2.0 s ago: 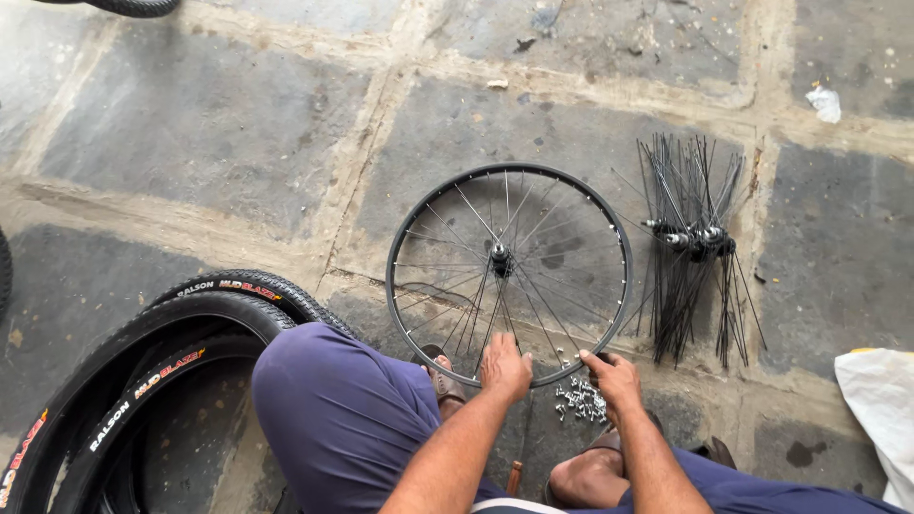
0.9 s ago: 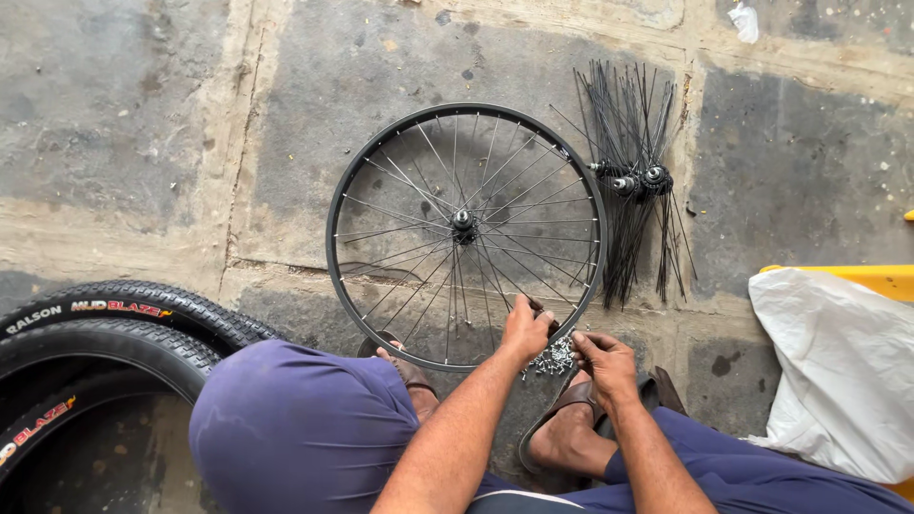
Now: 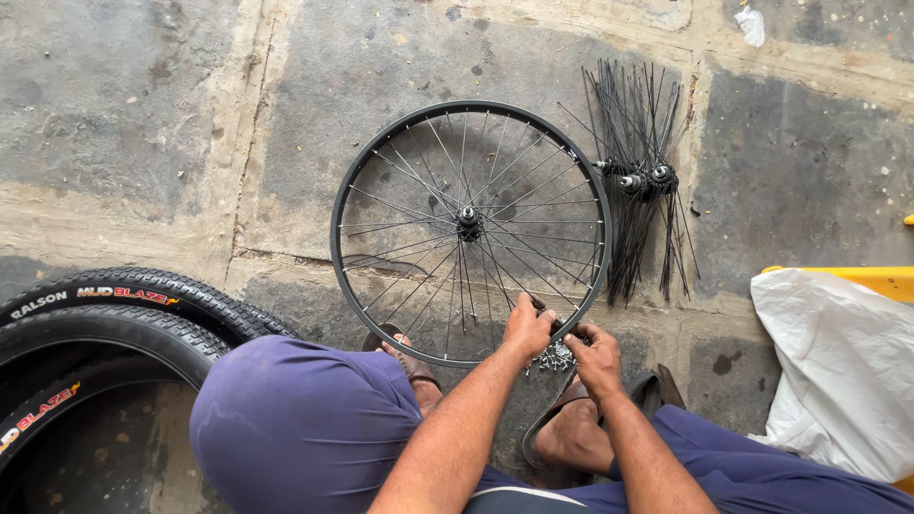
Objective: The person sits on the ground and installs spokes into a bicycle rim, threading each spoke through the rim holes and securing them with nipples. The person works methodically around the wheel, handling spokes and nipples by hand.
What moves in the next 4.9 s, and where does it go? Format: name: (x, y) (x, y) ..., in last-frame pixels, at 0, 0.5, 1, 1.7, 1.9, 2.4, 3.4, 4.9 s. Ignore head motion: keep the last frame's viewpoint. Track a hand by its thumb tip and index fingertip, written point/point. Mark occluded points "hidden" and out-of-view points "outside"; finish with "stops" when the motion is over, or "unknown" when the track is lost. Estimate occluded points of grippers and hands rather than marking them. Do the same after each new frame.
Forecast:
left hand: (561, 299)/(543, 291) (561, 298)/(545, 291) (560, 299)/(545, 292) (561, 300)/(545, 292) (560, 301)/(545, 292) (561, 299)/(545, 292) (562, 305)/(539, 304) (574, 322)/(567, 317)
right hand: (562, 333)/(564, 326) (562, 330)/(566, 322) (565, 325)/(569, 314) (569, 329)/(568, 320) (566, 327)/(572, 318) (561, 326)/(575, 321) (559, 323)/(560, 311) (549, 323)/(554, 307)

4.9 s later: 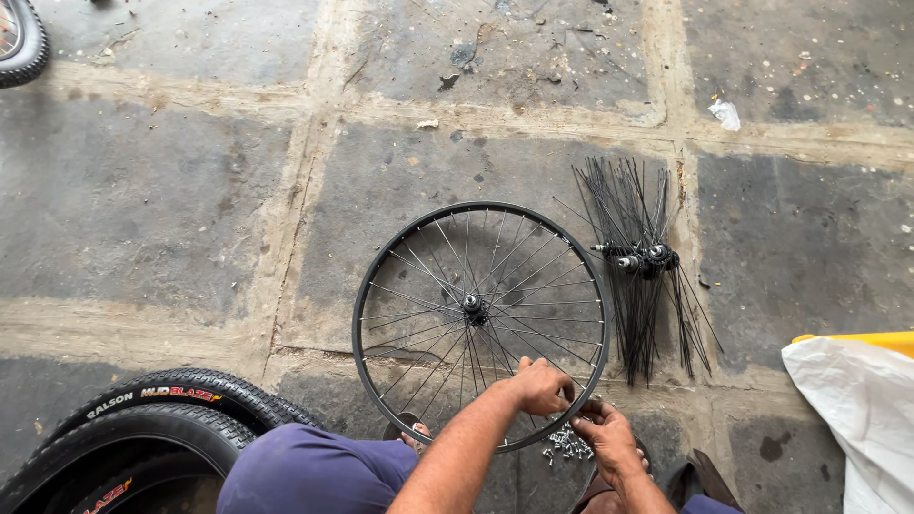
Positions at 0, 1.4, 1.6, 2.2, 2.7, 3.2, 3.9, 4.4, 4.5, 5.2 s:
black spoked bicycle wheel rim: (478, 321) (478, 319) (477, 319) (476, 320) (475, 320) (466, 336) (462, 323) stops
left hand: (584, 410)/(579, 405) (585, 403)/(574, 402) (583, 408)/(579, 402) (574, 414)/(571, 407) (527, 380)/(502, 358) (561, 415)/(545, 405) (562, 374)/(547, 366) stops
right hand: (568, 411)/(572, 394) (568, 414)/(571, 396) (567, 416)/(568, 396) (572, 417)/(565, 395) (567, 400)/(564, 395) (575, 384)/(571, 378) (584, 415)/(581, 404) (575, 406)/(585, 399) stops

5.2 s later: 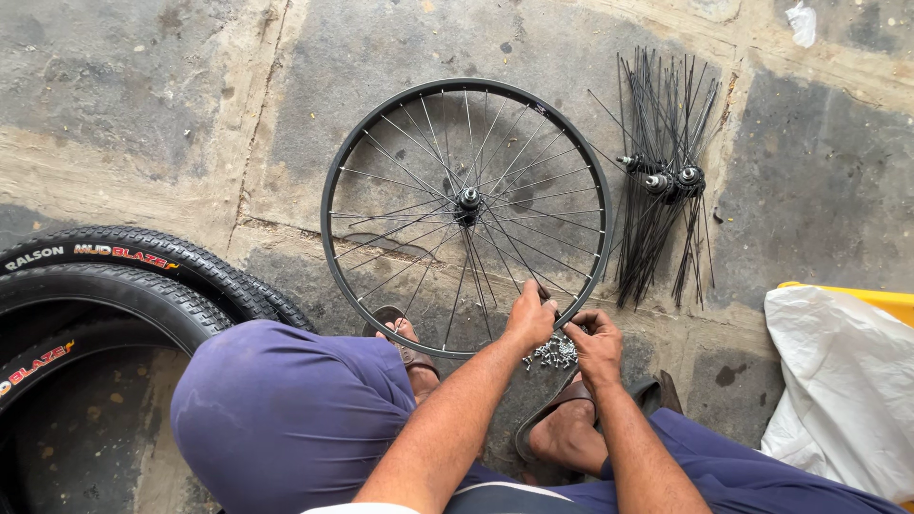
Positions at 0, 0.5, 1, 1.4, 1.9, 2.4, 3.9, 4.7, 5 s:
left hand: (562, 290)/(548, 282) (571, 293)/(546, 275) (577, 293)/(552, 271) (571, 290)/(539, 276) (570, 310)/(572, 300) (578, 302)/(573, 293) (580, 303)/(571, 297) (492, 232)/(476, 224) (507, 204)/(499, 200)
right hand: (560, 317)/(569, 311) (553, 315)/(553, 299) (554, 313)/(552, 294) (553, 311)/(550, 293) (571, 286)/(558, 288) (565, 287)/(556, 288) (586, 287)/(564, 295) (581, 280)/(562, 291) (573, 280)/(562, 287)

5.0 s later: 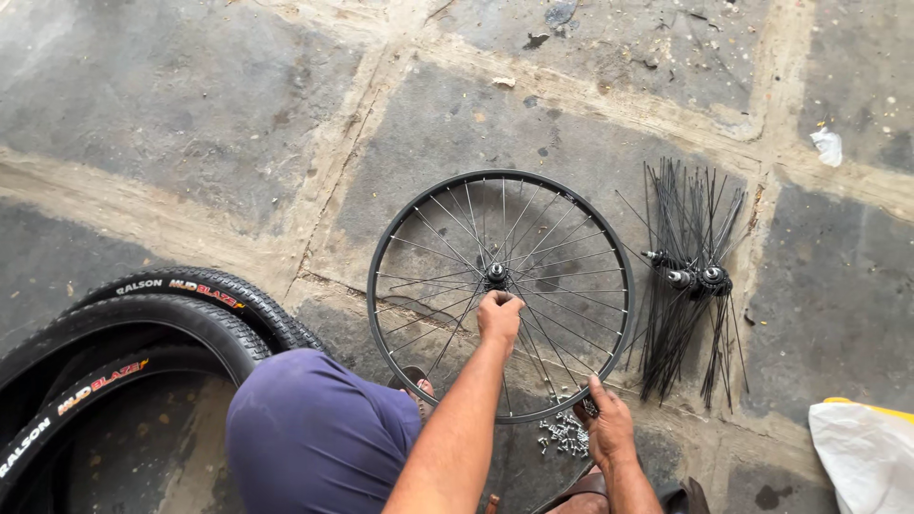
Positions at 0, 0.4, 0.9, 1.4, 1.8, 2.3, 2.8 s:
left hand: (530, 288)/(523, 284) (485, 320)/(470, 313) (466, 333)/(461, 332) (554, 386)/(528, 365) (585, 370)/(569, 362) (588, 372)/(569, 360) (589, 379)/(571, 364)
right hand: (594, 369)/(583, 376) (578, 365)/(580, 366) (575, 366)/(577, 365) (583, 370)/(582, 366) (611, 409)/(608, 399) (600, 409)/(601, 403) (583, 409)/(585, 401)

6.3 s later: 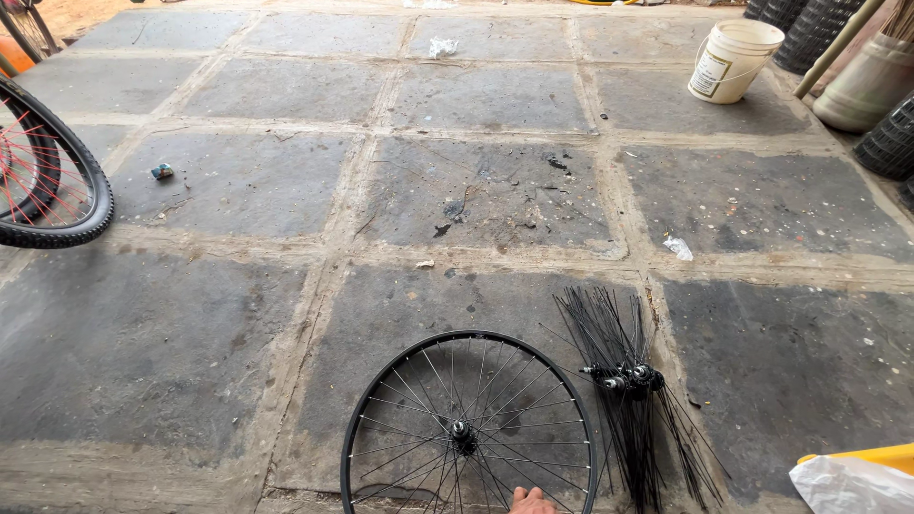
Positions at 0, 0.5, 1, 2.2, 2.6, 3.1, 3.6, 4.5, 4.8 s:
left hand: outside outside outside (566, 513)/(556, 504) outside outside (566, 500)/(554, 491) (561, 509)/(551, 500) outside/(555, 499)

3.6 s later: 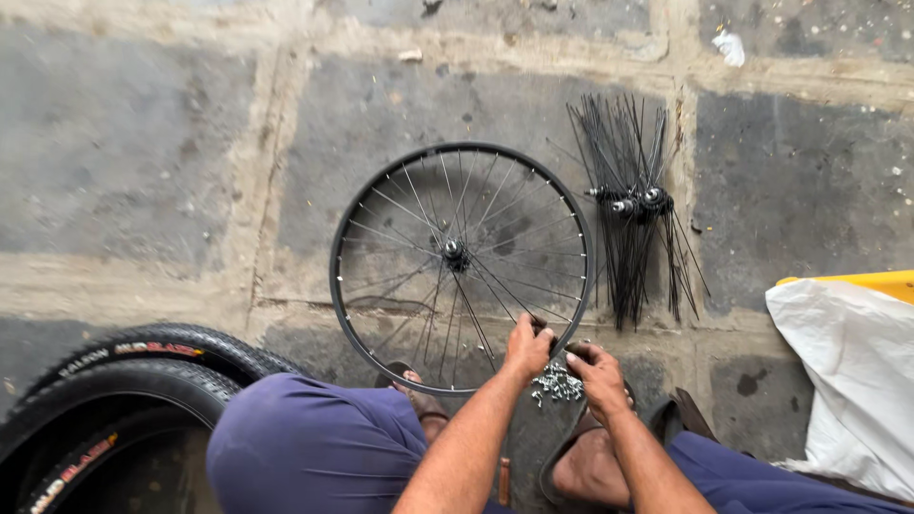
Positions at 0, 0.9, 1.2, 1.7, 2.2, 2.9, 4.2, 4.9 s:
left hand: (564, 308)/(551, 299) (557, 315)/(548, 307) (566, 321)/(551, 306) (564, 324)/(537, 306) (568, 323)/(541, 302) (567, 322)/(536, 304) stops

